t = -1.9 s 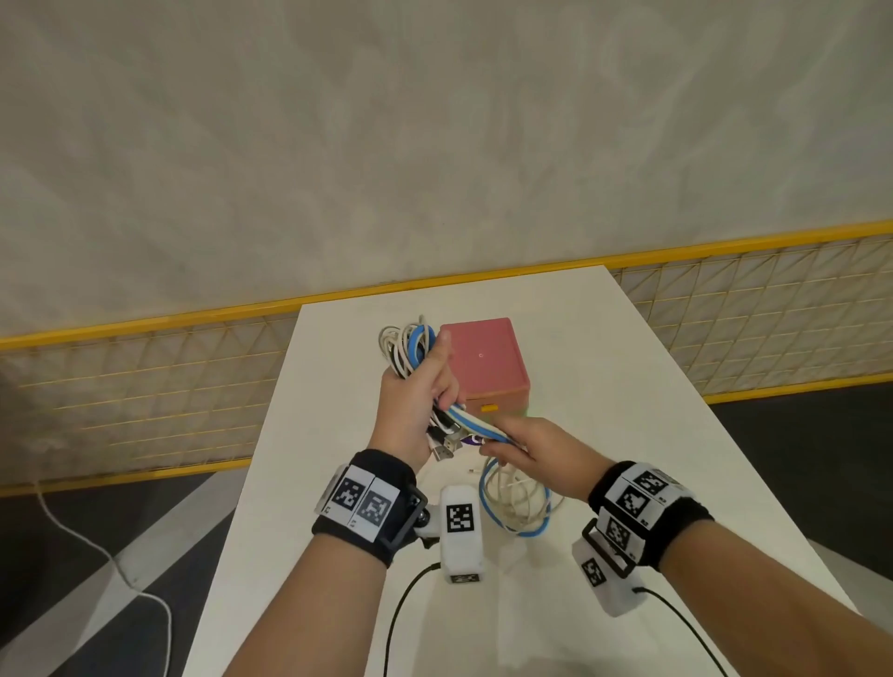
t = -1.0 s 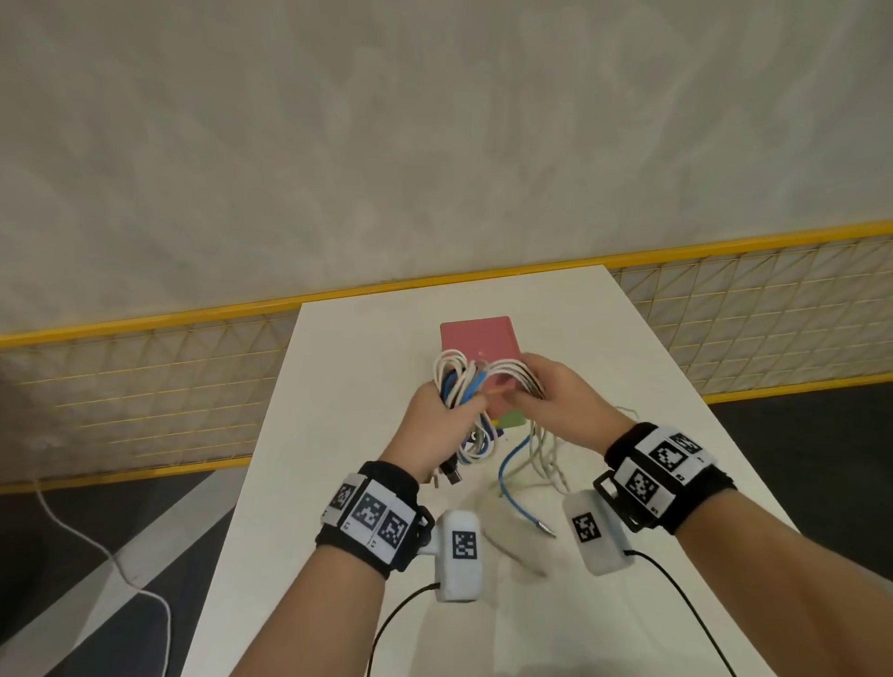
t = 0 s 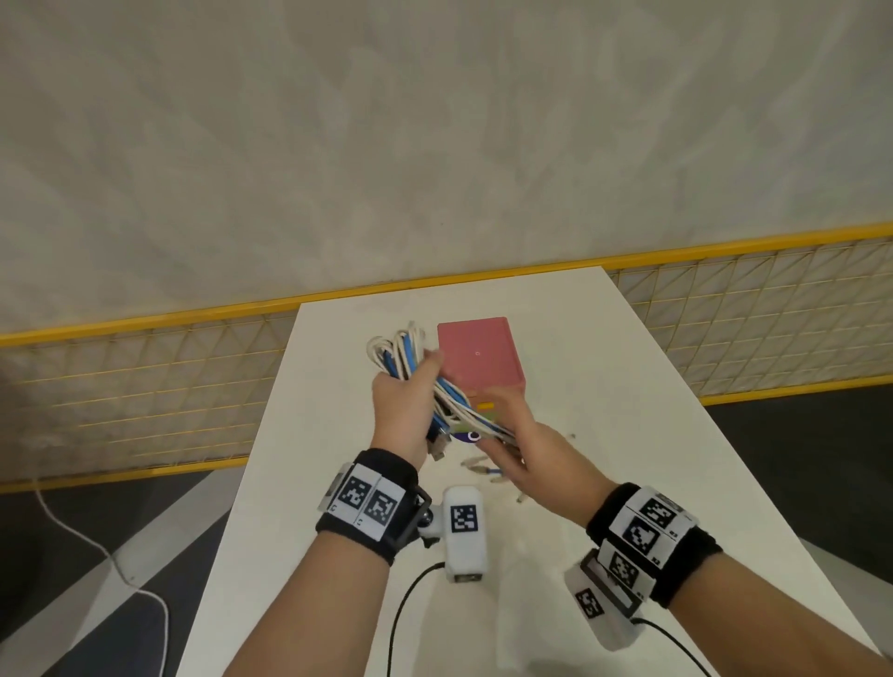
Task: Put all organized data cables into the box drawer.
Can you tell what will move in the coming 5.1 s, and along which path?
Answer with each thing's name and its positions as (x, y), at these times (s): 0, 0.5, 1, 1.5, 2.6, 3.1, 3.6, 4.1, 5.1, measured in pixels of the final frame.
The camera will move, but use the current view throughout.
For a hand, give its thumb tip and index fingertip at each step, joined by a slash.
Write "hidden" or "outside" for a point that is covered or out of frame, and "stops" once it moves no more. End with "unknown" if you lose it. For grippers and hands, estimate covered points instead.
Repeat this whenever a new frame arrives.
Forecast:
bundle of white and blue data cables: (426, 387) (438, 380) (457, 431) (458, 427) (464, 399) (431, 385) (448, 405) (469, 421) (452, 392)
left hand: (444, 352)/(444, 367) (473, 343)/(468, 354) (492, 415)/(469, 433) (480, 428)/(473, 431) (499, 385)/(492, 389) (460, 370)/(450, 371) (482, 392)/(473, 394) (503, 431)/(494, 416) (466, 414)/(455, 383)
right hand: (482, 443)/(474, 398) (451, 446)/(445, 415) (505, 413)/(489, 413) (480, 425)/(474, 393) (471, 451)/(463, 387) (516, 438)/(506, 449) (490, 416)/(478, 399) (509, 395)/(492, 386) (551, 416)/(530, 402)

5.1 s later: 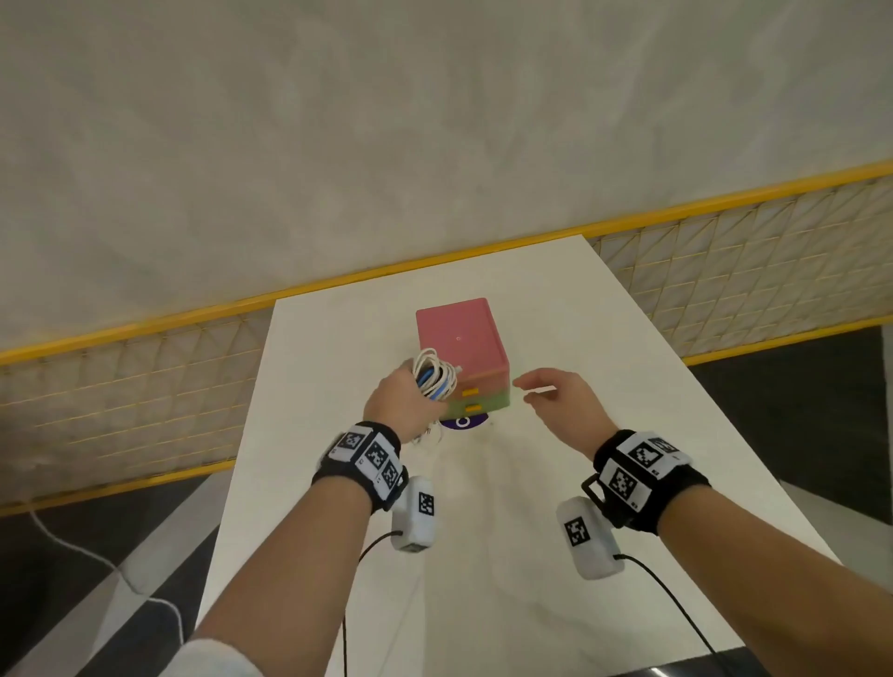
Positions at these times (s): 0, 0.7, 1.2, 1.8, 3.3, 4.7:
bundle of white and blue data cables: (433, 382) (446, 409) (445, 414) (439, 435) (481, 409) (477, 406)
green plastic drawer: (477, 405) (479, 399) (474, 433) (472, 412) stops
left hand: (449, 405)/(436, 373) (438, 434)/(445, 365) (442, 436)/(444, 370) (482, 413)/(481, 411) (486, 437)/(451, 406) (483, 440)/(470, 408)
right hand: (535, 398)/(513, 386) (477, 410)/(491, 399) (501, 459)/(524, 440) (508, 438)/(492, 388) (507, 449)/(489, 401) (498, 438)/(484, 398)

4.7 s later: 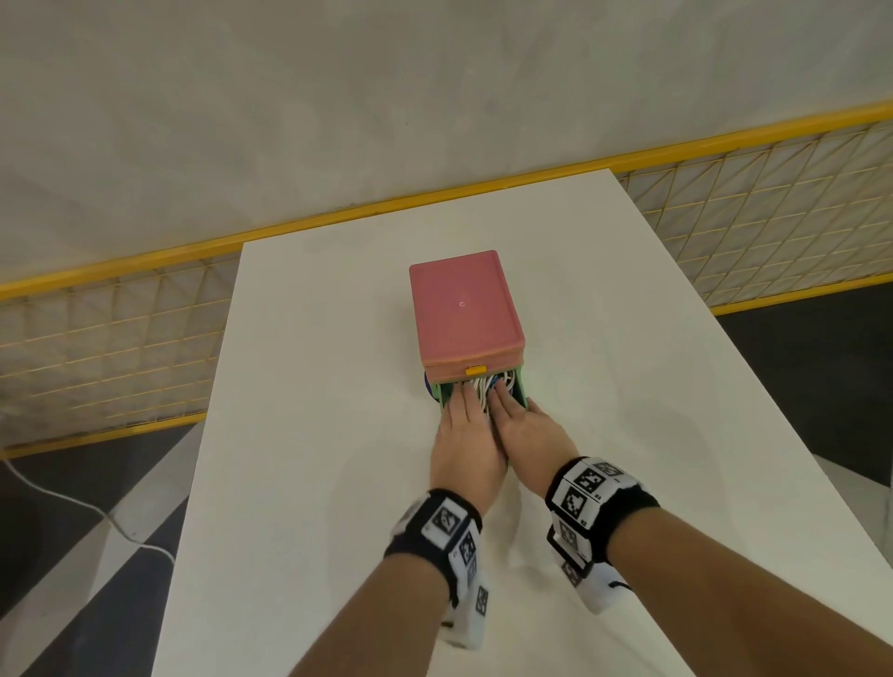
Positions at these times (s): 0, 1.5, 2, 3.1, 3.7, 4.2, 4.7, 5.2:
left hand: (489, 428)/(475, 389) (491, 430)/(502, 397) (473, 441)/(484, 418) (439, 397)/(449, 337) (439, 396)/(451, 339) (444, 393)/(450, 337) (441, 397)/(449, 336) (436, 400)/(451, 337)
right hand: (508, 429)/(492, 379) (502, 452)/(496, 403) (488, 440)/(484, 398) (490, 413)/(490, 398) (498, 414)/(494, 410) (499, 432)/(470, 405) (497, 407)/(468, 389) (474, 416)/(522, 357)

